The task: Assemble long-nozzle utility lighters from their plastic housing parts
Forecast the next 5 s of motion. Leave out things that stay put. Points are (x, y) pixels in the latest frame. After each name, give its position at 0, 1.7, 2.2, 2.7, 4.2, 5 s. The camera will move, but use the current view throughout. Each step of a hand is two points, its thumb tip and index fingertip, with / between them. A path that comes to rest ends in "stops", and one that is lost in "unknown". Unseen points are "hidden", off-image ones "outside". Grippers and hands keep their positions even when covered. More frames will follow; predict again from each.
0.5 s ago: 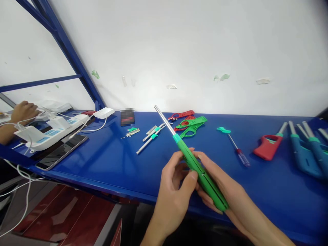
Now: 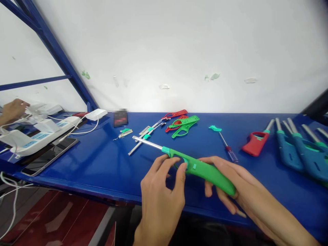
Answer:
green lighter body with metal nozzle: (195, 169) hidden hidden (206, 188) (198, 163) (199, 161)
green housing cover half: (201, 169) hidden hidden (212, 190) (202, 176) (206, 172)

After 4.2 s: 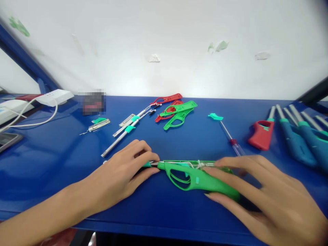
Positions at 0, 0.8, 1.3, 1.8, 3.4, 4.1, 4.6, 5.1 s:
green lighter body with metal nozzle: (199, 167) (200, 165) (196, 169) (193, 168) (195, 172) (199, 173) stops
green housing cover half: (202, 180) (207, 175) (204, 157) (202, 142) stops
left hand: (155, 167)/(161, 162) (155, 170)/(160, 162) (154, 168)/(160, 162) (156, 166)/(163, 161) (161, 171)/(166, 164) (185, 182)/(190, 171) (184, 184)/(191, 172) (183, 181)/(192, 172)
right hand: (218, 190)/(207, 172) (236, 192)/(210, 182) unknown

